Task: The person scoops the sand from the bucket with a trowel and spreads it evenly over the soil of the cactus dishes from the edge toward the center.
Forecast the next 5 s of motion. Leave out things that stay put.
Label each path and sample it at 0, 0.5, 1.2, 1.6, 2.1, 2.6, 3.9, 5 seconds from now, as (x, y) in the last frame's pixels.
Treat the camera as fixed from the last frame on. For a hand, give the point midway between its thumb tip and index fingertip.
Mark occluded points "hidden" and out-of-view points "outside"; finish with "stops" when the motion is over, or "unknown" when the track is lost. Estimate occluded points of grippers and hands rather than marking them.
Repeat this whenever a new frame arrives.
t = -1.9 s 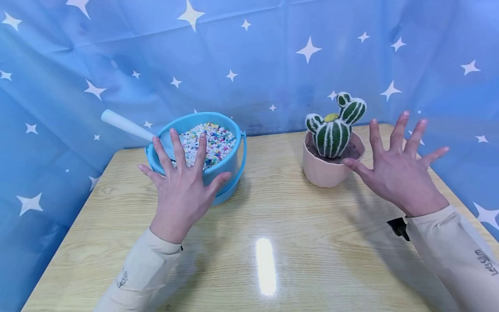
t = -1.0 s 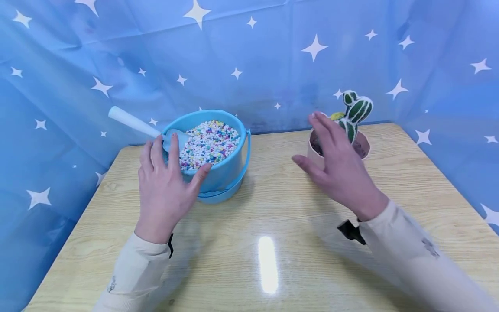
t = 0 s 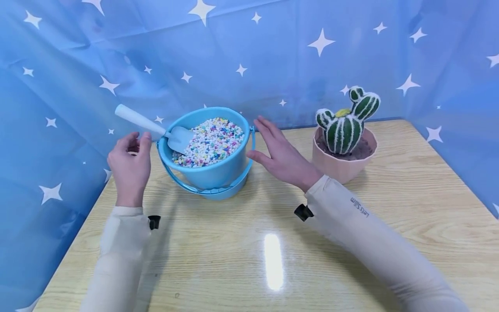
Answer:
light blue trowel: (158, 129) (159, 130) (159, 129) (161, 135) (166, 139) (171, 139) (167, 139) (171, 134)
left hand: (149, 131) (147, 122) (146, 111) (141, 117) (147, 125) (149, 128) (141, 132) (145, 128)
right hand: (256, 134) (251, 136) (247, 136) (247, 139) (245, 137) (246, 137) (247, 137) (263, 133)

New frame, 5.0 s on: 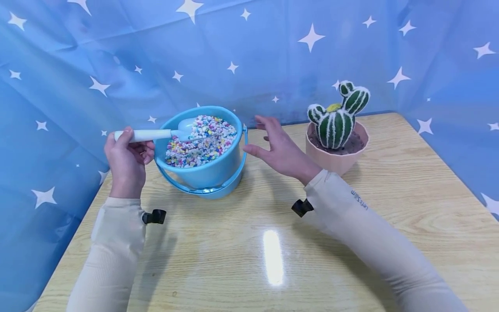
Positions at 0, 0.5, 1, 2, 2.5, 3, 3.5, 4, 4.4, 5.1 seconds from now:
light blue trowel: (162, 134) (178, 127) (198, 117) (244, 112) (258, 114) (266, 119) (270, 120) stops
left hand: (136, 129) (149, 120) (167, 110) (213, 100) (230, 101) (240, 104) (247, 102) (250, 102) stops
right hand: (255, 130) (281, 132) (336, 127) (358, 135) (360, 140) (356, 143) (352, 144) (350, 145) (349, 145) (356, 145)

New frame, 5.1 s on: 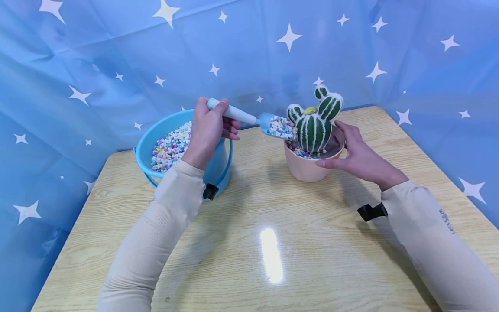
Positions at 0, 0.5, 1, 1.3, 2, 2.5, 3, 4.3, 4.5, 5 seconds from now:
light blue trowel: (252, 120) (253, 120) (257, 122) (260, 122) (264, 123) (267, 122) (252, 119) (140, 128) (139, 133) (148, 142)
left hand: (230, 101) (233, 99) (237, 100) (241, 99) (249, 97) (256, 96) (230, 93) (107, 109) (109, 110) (126, 127)

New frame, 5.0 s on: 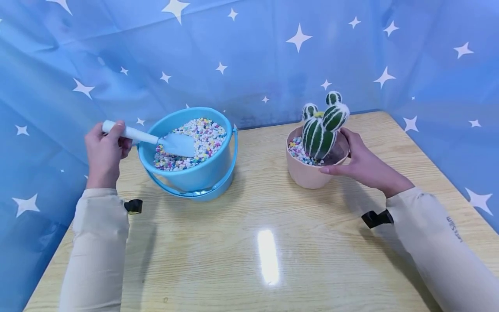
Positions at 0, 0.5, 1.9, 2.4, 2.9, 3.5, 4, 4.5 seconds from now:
light blue trowel: (151, 139) (155, 142) (164, 137) (159, 136) (161, 129) (183, 123) (212, 117) (232, 118)
left hand: (129, 122) (133, 130) (141, 128) (133, 132) (132, 128) (155, 120) (183, 111) (204, 109)

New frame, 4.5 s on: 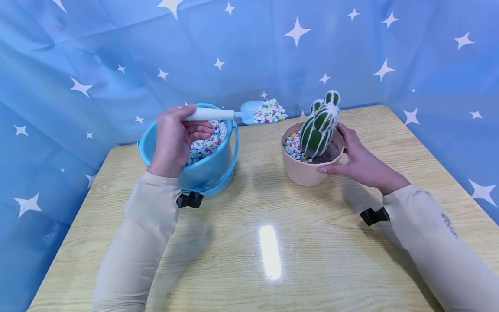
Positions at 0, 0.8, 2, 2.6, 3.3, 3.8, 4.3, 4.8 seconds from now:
light blue trowel: (231, 114) (245, 125) (249, 125) (252, 125) (257, 124) (261, 125) (236, 116) (146, 109)
left hand: (202, 106) (222, 112) (226, 106) (230, 104) (239, 101) (243, 100) (207, 95) (110, 87)

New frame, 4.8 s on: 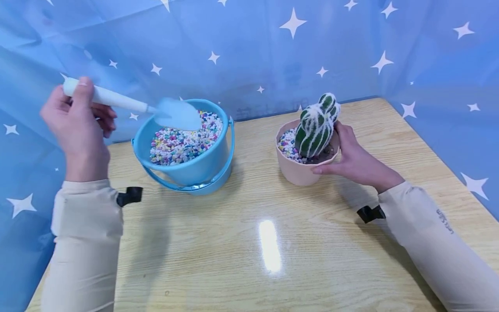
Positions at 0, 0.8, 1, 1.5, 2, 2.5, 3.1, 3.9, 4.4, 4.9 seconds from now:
light blue trowel: (137, 106) (112, 121) (122, 127) (124, 138) (143, 141) (149, 141) (147, 140) (153, 129) (177, 122) (201, 114)
left hand: (99, 84) (81, 88) (93, 94) (98, 119) (117, 129) (123, 133) (115, 135) (122, 128) (144, 118) (168, 106)

